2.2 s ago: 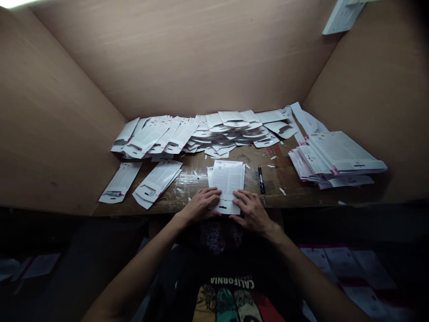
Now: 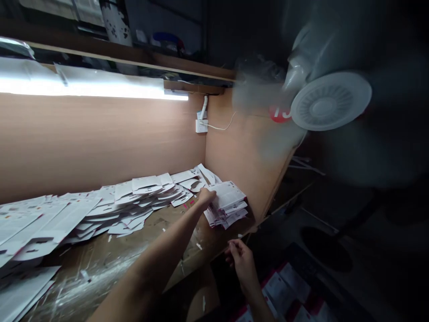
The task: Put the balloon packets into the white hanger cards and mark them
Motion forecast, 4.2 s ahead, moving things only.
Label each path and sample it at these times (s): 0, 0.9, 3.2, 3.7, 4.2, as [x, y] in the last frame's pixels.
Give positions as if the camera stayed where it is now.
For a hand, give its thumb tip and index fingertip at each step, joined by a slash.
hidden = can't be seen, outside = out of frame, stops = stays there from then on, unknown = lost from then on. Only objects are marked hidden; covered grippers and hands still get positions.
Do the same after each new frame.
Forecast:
left hand: [216, 188]/[212, 187] [219, 200]/[210, 191] unknown
right hand: [229, 241]/[226, 245] [217, 231]/[216, 239] [239, 199]/[236, 204] [245, 205]/[244, 206] [244, 207]/[243, 208]

